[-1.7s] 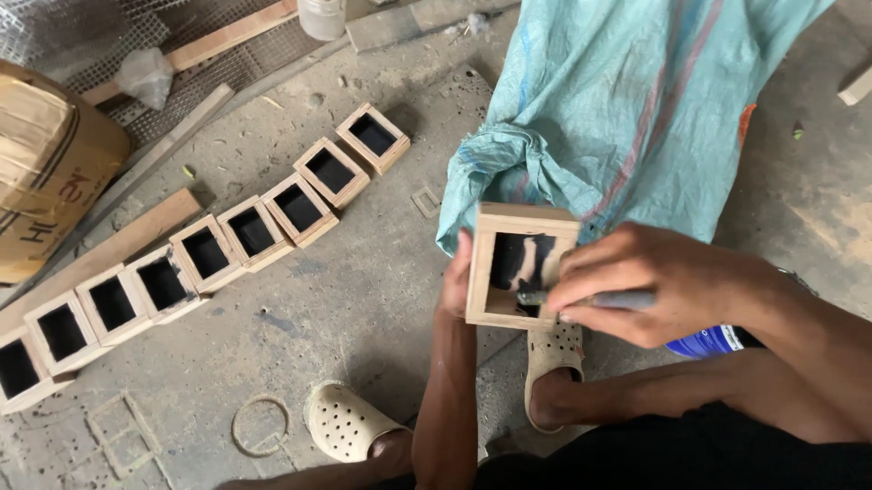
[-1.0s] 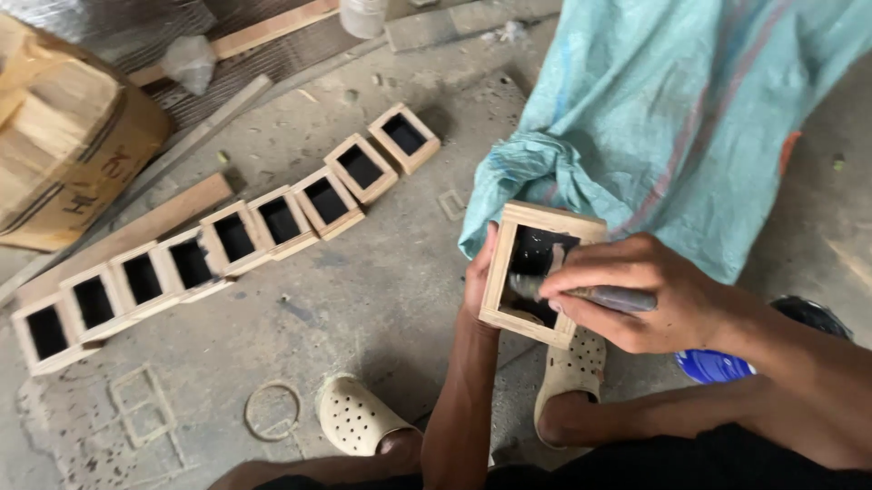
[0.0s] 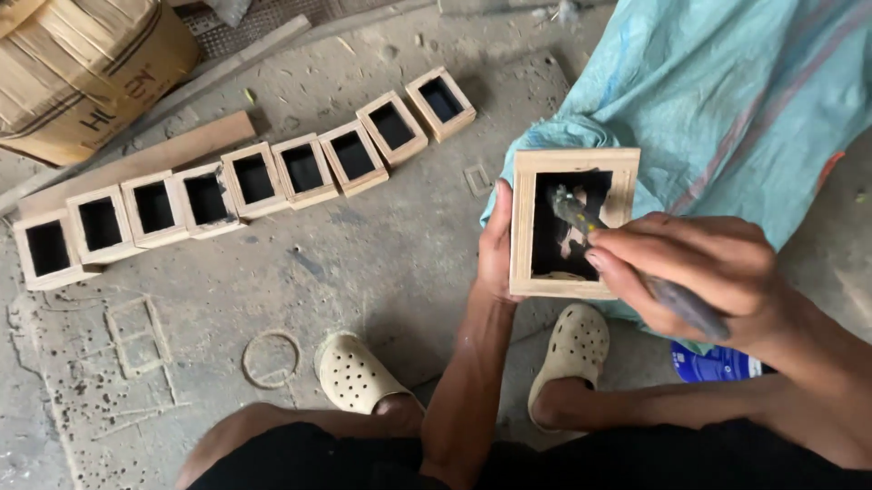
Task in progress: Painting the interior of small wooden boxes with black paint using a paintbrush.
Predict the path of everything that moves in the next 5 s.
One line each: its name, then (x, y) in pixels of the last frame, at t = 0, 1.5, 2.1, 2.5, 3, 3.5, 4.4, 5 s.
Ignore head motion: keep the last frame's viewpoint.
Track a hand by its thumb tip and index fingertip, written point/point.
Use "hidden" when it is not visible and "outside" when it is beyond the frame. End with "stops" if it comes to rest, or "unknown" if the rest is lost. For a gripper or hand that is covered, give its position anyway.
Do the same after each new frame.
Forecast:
small wooden box with black interior: (572, 223) (561, 242) (570, 243) (554, 255) (512, 245) (522, 233) (563, 226) (536, 223)
paintbrush with gray handle: (638, 263) (637, 321) (642, 297) (609, 287) (637, 256) (645, 255) (638, 260) (640, 280)
left hand: (500, 187)/(560, 180) (506, 217)/(545, 203) (517, 216)/(547, 210) (500, 246)/(518, 228) (496, 255)/(515, 234) (503, 260)/(520, 224) (542, 271)/(546, 198) (516, 232)/(536, 213)
right hand: (604, 261)/(600, 242) (630, 318)/(601, 289) (630, 296)/(608, 264) (594, 303)/(577, 274) (601, 265)/(596, 260) (604, 269)/(604, 266) (619, 250)/(633, 263) (627, 264)/(623, 259)

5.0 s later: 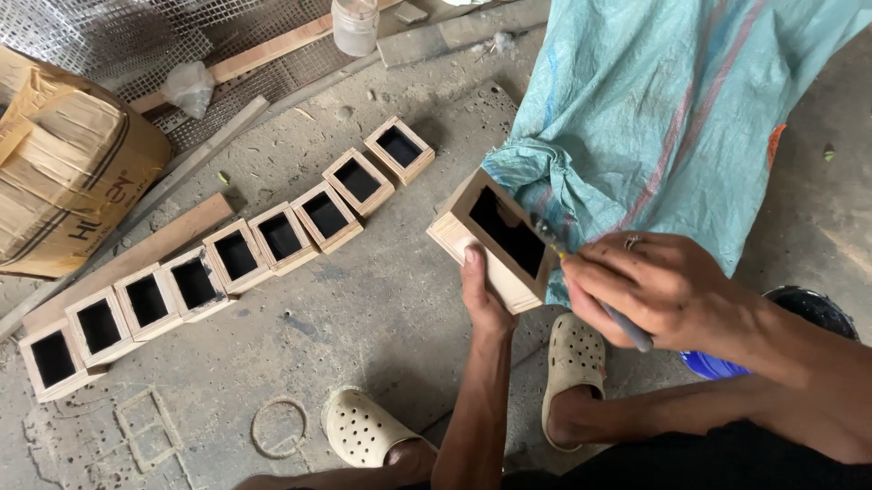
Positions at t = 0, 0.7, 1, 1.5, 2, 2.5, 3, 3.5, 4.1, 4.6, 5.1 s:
small wooden box with black interior: (495, 241) (506, 238) (508, 240) (513, 242) (494, 250) (517, 260) (510, 259) (502, 251) (502, 252) (505, 254) (509, 249)
paintbrush with gray handle: (590, 284) (583, 287) (583, 296) (578, 280) (656, 293) (570, 247) (571, 255) (606, 260) (593, 281) (583, 299) (630, 260)
left hand: (475, 254)/(494, 231) (497, 267)/(493, 233) (500, 268)/(497, 229) (515, 270)/(510, 230) (441, 244)/(465, 212) (446, 243)/(451, 214) (436, 251)/(431, 226) (425, 259)/(408, 234) (436, 266)/(403, 242) (520, 258)/(457, 233) (449, 233)/(498, 205)
right hand: (576, 271)/(570, 268) (567, 271)/(567, 278) (566, 275)/(566, 282) (563, 258)/(565, 267) (613, 284)/(610, 255) (550, 246)/(537, 241) (559, 253)/(539, 245) (575, 251)/(557, 251) (566, 277)/(552, 280) (564, 296)/(552, 298) (596, 272)/(587, 244)

